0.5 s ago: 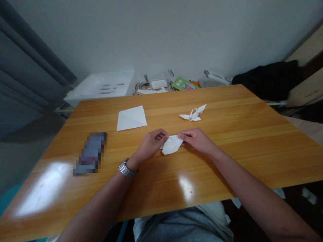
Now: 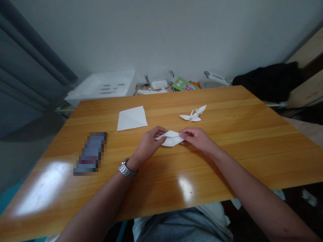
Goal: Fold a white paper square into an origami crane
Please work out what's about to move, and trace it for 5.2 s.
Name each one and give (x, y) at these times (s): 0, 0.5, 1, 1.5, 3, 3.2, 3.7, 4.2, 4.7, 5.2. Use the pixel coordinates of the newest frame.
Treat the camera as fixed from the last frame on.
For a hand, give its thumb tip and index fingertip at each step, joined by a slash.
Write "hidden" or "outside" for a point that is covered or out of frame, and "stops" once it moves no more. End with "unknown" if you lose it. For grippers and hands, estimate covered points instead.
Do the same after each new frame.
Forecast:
partly folded white origami paper: (171, 138) (175, 148) (175, 145) (176, 146) (176, 148) (176, 148) (175, 145) (172, 146) (173, 147) (171, 141)
left hand: (167, 138)/(168, 133) (167, 144)/(174, 139) (168, 138)/(171, 136) (170, 138)/(173, 137) (172, 141)/(172, 143) (172, 141)/(172, 143) (170, 139)/(170, 141) (170, 139)/(169, 140) (172, 140)/(171, 142) (169, 136)/(167, 137)
right hand: (179, 135)/(177, 138) (174, 142)/(174, 144) (175, 139)/(175, 142) (174, 139)/(175, 144) (175, 142)/(174, 146) (175, 142)/(175, 146) (177, 141)/(177, 145) (178, 140)/(177, 141) (180, 136)/(179, 140) (179, 137)/(179, 141)

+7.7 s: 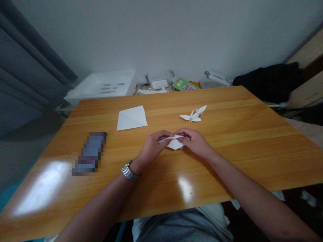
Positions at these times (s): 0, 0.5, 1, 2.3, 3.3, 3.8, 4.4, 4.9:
left hand: (172, 140)/(174, 137) (171, 137)/(172, 136) (173, 137)/(171, 137) (174, 138)/(171, 140) (174, 140)/(172, 142) (174, 139)/(173, 142) (173, 139)/(170, 142) (171, 137)/(169, 143)
right hand: (177, 139)/(174, 136) (176, 139)/(174, 134) (176, 138)/(174, 137) (177, 136)/(177, 136) (176, 138)/(176, 139) (176, 139)/(177, 140) (178, 136)/(179, 139) (182, 130)/(182, 134)

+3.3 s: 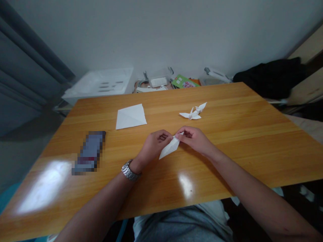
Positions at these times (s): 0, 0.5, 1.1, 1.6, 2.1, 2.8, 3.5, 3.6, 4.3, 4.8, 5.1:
partly folded white origami paper: (172, 145) (171, 146) (171, 143) (174, 136) (175, 134) (174, 135) (174, 136) (175, 136) (174, 137) stops
left hand: (173, 138)/(172, 140) (174, 137)/(173, 141) (172, 137)/(169, 140) (171, 136)/(169, 141) (169, 134)/(166, 140) (167, 135)/(170, 132) (175, 151)/(177, 138) (175, 151)/(177, 137) (168, 154)/(167, 139) (165, 153)/(165, 139) (167, 151)/(166, 139)
right hand: (175, 136)/(176, 137) (175, 137)/(177, 138) (178, 134)/(179, 138) (181, 128)/(182, 132) (183, 127)/(183, 130) (182, 129)/(183, 134) (176, 138)/(174, 127) (175, 141)/(174, 128) unknown

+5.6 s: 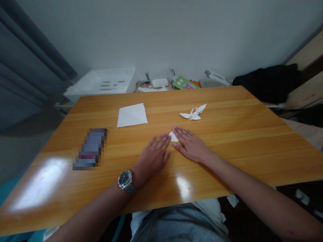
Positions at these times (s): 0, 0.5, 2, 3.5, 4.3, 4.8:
left hand: (170, 153)/(172, 139) (169, 151)/(171, 138) (170, 141)/(171, 138) stops
right hand: (174, 145)/(173, 130) (187, 141)/(186, 128) (174, 139)/(171, 139) stops

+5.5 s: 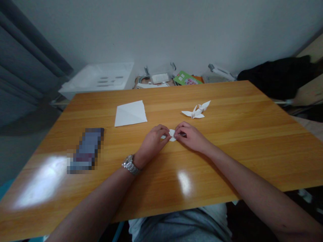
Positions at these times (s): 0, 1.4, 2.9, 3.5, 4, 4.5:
left hand: (170, 137)/(170, 138) (169, 143)/(172, 138) (167, 145)/(167, 134) (165, 146)/(170, 136) (164, 141)/(168, 132) (166, 139)/(168, 136)
right hand: (176, 135)/(176, 137) (175, 134)/(174, 135) (178, 138)/(174, 135) (178, 143)/(172, 137) (177, 143)/(173, 139) (180, 140)/(173, 139)

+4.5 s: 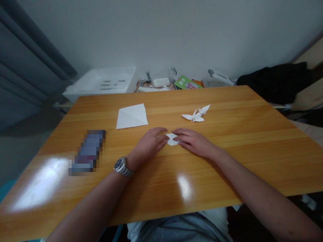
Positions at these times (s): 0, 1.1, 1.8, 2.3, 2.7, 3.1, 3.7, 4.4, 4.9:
right hand: (180, 142)/(174, 142) (178, 143)/(172, 142) (177, 145)/(171, 143) (176, 149)/(170, 142) (176, 148)/(171, 146) (176, 147)/(170, 144) (177, 146)/(169, 142) (176, 147)/(170, 141) (177, 143)/(173, 137)

